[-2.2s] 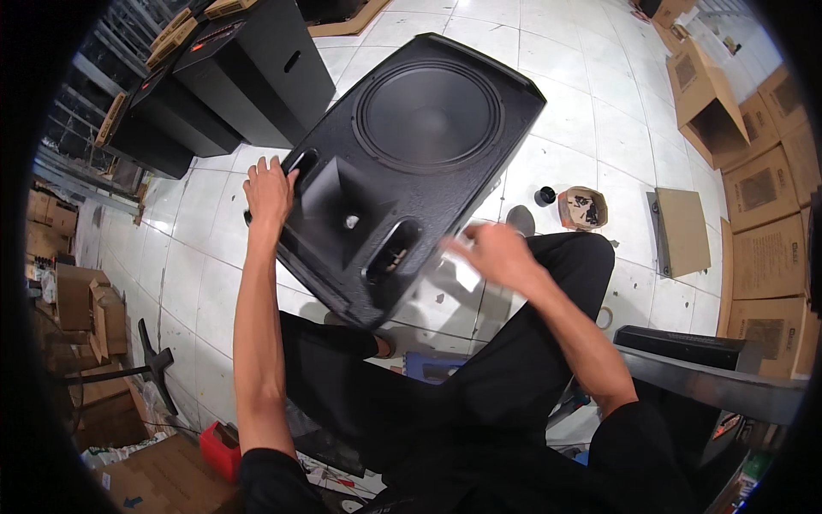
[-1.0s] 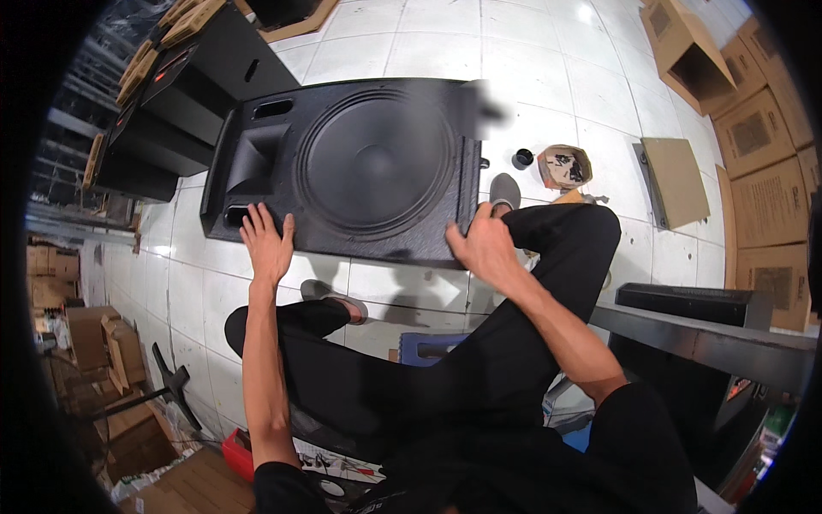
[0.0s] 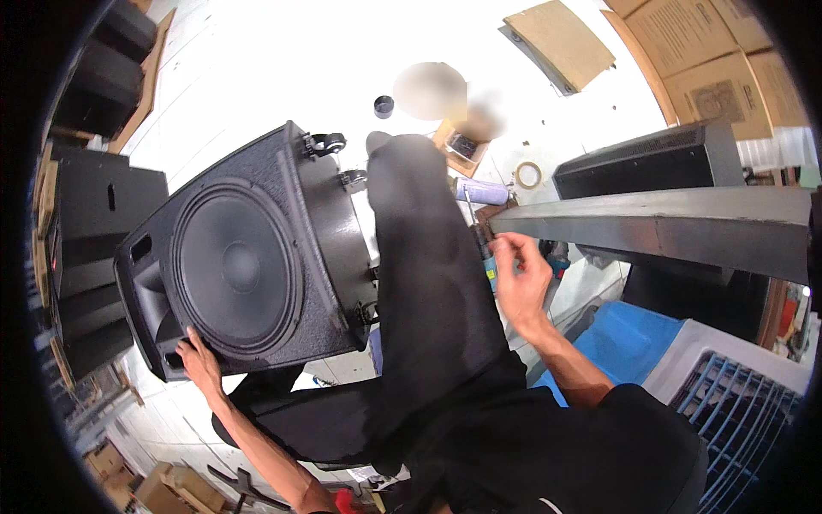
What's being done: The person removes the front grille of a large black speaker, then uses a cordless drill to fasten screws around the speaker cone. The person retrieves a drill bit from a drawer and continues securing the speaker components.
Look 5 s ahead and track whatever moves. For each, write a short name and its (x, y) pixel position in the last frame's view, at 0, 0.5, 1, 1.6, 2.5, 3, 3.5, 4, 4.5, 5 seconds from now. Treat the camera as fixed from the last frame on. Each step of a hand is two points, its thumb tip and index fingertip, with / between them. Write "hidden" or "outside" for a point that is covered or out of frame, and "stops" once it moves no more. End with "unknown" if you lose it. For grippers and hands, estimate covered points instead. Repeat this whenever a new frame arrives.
teal and black cordless drill: (488, 261) (481, 249) (531, 260) (490, 422) (302, 507) (365, 474) (373, 471) (382, 493) (317, 479) (238, 422)
short metal driver bit: hidden hidden hidden (152, 260) hidden hidden (247, 382) hidden hidden hidden
left hand: (191, 329)/(178, 343) (190, 328)/(181, 342) (225, 318)/(197, 305) (540, 429)/(510, 354) outside/(305, 454) (335, 471)/(350, 440) (363, 468)/(368, 442) (346, 498)/(361, 461) (261, 474)/(301, 447) (199, 382)/(248, 400)
right hand: (494, 254)/(495, 248) (468, 265)/(493, 247) (519, 274)/(539, 247) (477, 490)/(417, 433) outside/(297, 466) (235, 421)/(256, 404) (243, 376)/(260, 390) (301, 281)/(290, 287) (399, 190)/(399, 191) (391, 179)/(392, 178)

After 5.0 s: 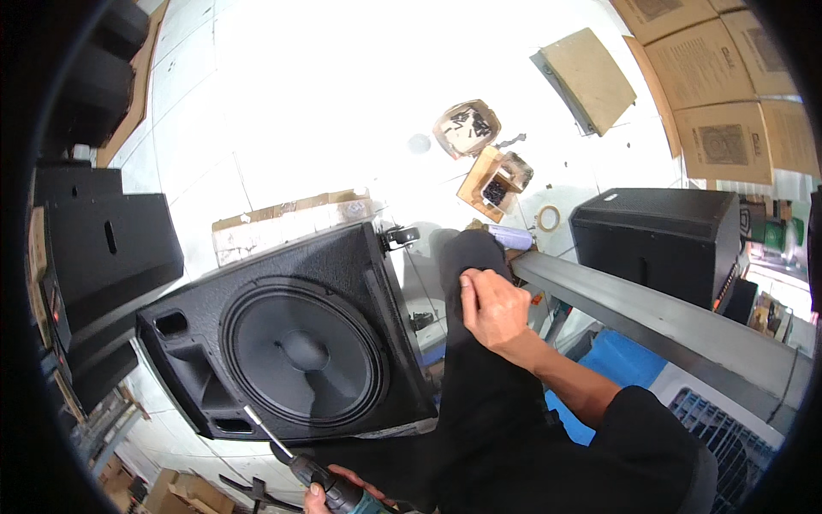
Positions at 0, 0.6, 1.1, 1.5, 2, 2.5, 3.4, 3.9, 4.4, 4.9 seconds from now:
teal and black cordless drill: (349, 496) hidden hidden hidden hidden hidden outside (759, 92) (804, 191) (802, 235)
right hand: (468, 281)/(469, 280) (502, 319)/(505, 326) (538, 268)/(539, 271) (575, 254)/(574, 265) (627, 181)/(622, 191) (634, 210)/(623, 223) (700, 214)/(691, 214) (743, 227)/(739, 232) (784, 236)/(781, 235) (795, 299)/(792, 298)

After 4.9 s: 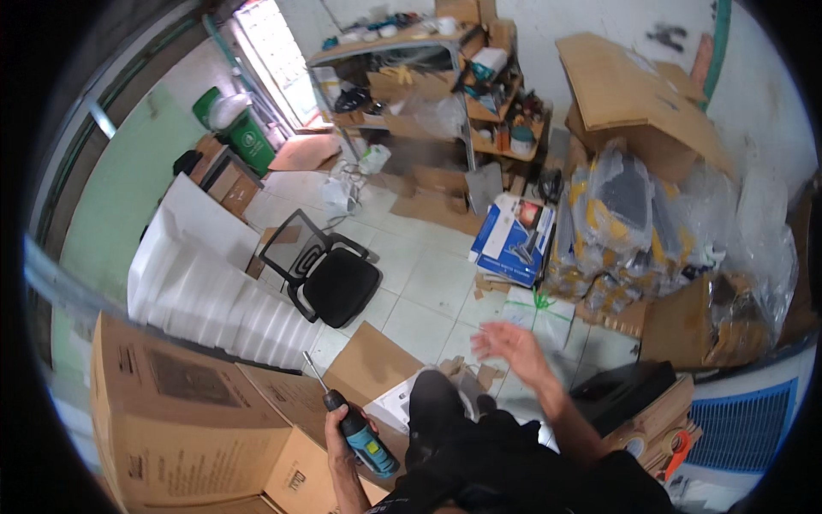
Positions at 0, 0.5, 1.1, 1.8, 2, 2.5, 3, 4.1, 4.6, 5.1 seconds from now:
teal and black cordless drill: (365, 441) (348, 248) (377, 149) (365, 126) (355, 136) (364, 123) (371, 115) stops
left hand: (340, 406)/(358, 412) (334, 222)/(354, 236) (367, 135)/(384, 144) (346, 109)/(358, 119) (347, 122)/(340, 124) (347, 103)/(355, 117) (356, 96)/(364, 109) (359, 101)/(368, 113) stops
right hand: (488, 338)/(479, 326) (434, 164)/(427, 160) (388, 130)/(390, 134) (507, 54)/(511, 57) (506, 60)/(512, 63) (493, 35)/(488, 40) (483, 66)/(483, 66) (482, 82)/(484, 80) (483, 80)/(482, 78) (488, 84)/(486, 84)

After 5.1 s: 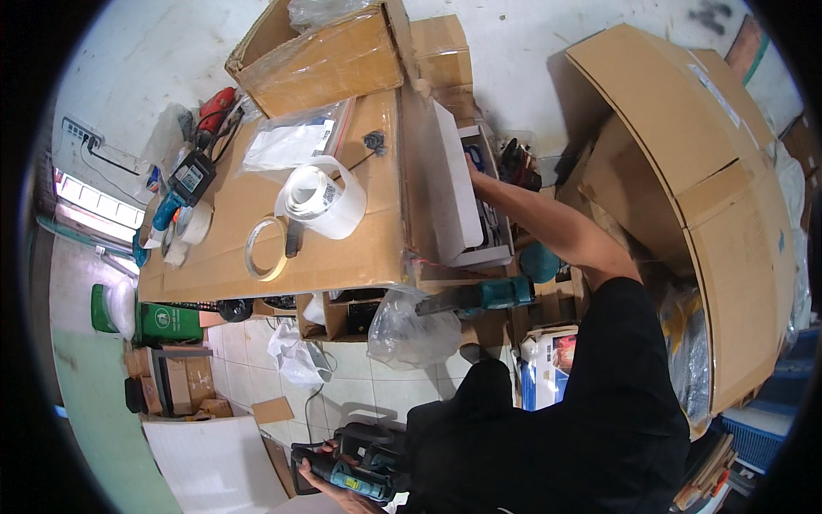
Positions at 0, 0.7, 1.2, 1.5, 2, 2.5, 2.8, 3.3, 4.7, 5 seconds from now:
teal and black cordless drill: (347, 475) (353, 477) (355, 477) (359, 478) (371, 478) (373, 494) outside outside outside outside
white cardboard tool box with hinged lid: (467, 193) (467, 193) (467, 193) (467, 193) (469, 185) (486, 176) (477, 196) (477, 196) hidden hidden
left hand: (300, 460)/(320, 450) (303, 463)/(330, 452) (306, 462)/(333, 451) (308, 466)/(333, 454) (323, 467)/(352, 452) (327, 485)/(354, 467) outside/(358, 498) outside outside outside
right hand: (433, 166)/(426, 161) (431, 174)/(424, 164) (429, 176)/(424, 166) (430, 176)/(426, 167) (437, 176)/(435, 166) (441, 157)/(437, 150) (435, 153)/(430, 144) (328, 503)/(320, 500) outside outside

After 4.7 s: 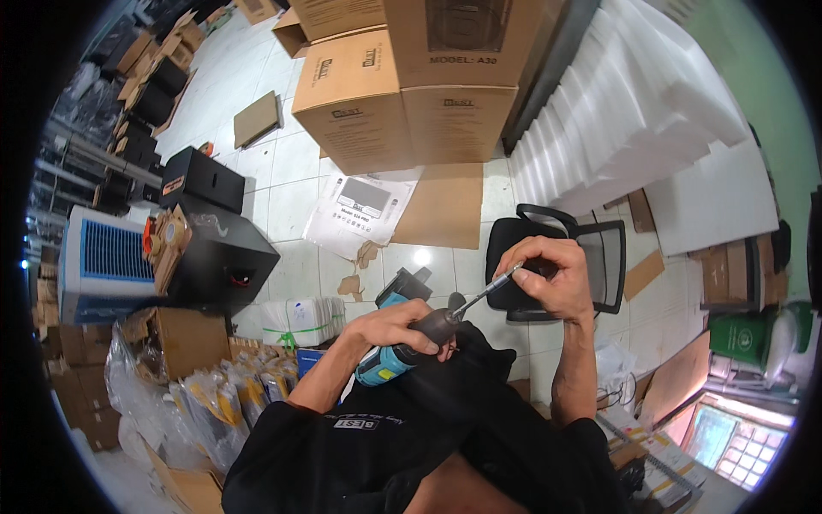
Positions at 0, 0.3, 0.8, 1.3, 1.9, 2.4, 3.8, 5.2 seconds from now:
teal and black cordless drill: (398, 350) (397, 359) (376, 355) (287, 273) (229, 208) (190, 130) (176, 82) (177, 129)
small screwdriver bit: (516, 267) (495, 261) (424, 238) (296, 160) (223, 139) (199, 93) (154, 108) hidden
left hand: (432, 355)/(443, 355) (431, 354)/(444, 353) (398, 347)/(419, 338) (302, 257)/(319, 252) (236, 187)/(247, 185) (193, 114)/(206, 115) (161, 100)/(170, 99) (117, 177)/(119, 179)
right hand: (515, 274)/(508, 267) (498, 272)/(492, 261) (427, 238)/(419, 234) (297, 154)/(295, 157) (221, 134)/(225, 139) (199, 82)/(201, 87) (176, 87)/(178, 85) (178, 127)/(180, 125)

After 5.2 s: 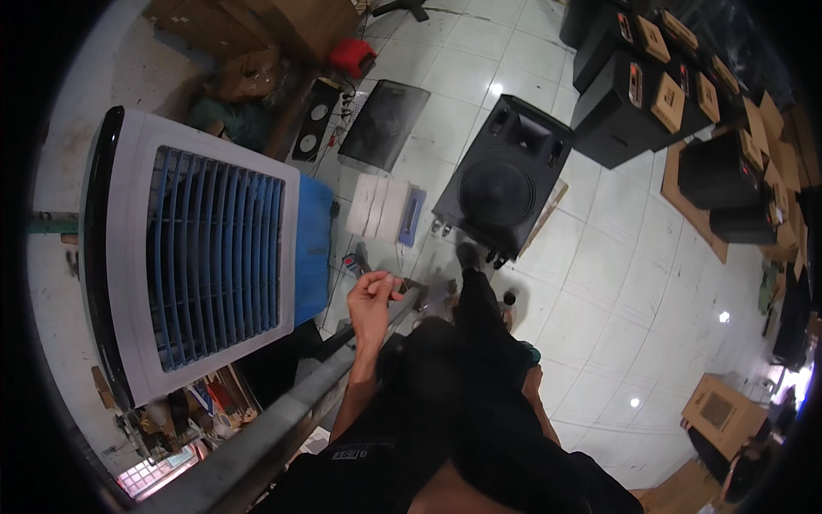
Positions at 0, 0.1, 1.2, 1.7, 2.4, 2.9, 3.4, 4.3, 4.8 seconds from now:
teal and black cordless drill: (529, 355) (534, 340) (551, 320) (499, 241) (503, 236) (489, 245) (435, 268) (418, 278) (428, 264)
small screwdriver bit: hidden hidden hidden hidden (517, 196) (568, 190) (511, 247) (483, 223) (468, 211)
left hand: (390, 277)/(390, 275) (377, 256)/(378, 254) (387, 125)/(386, 130) (401, 117)/(400, 122) (419, 136)/(415, 137) (420, 150)/(420, 152) (423, 159)/(422, 160) (428, 151)/(425, 151) (462, 111)/(467, 109)
right hand: (523, 367)/(524, 371) (529, 350)/(531, 354) (536, 317)/(549, 331) (479, 236)/(488, 246) (511, 252)/(483, 229) (493, 253)/(500, 236) (430, 271)/(447, 265) (417, 289)/(435, 276) (418, 251)/(425, 262)

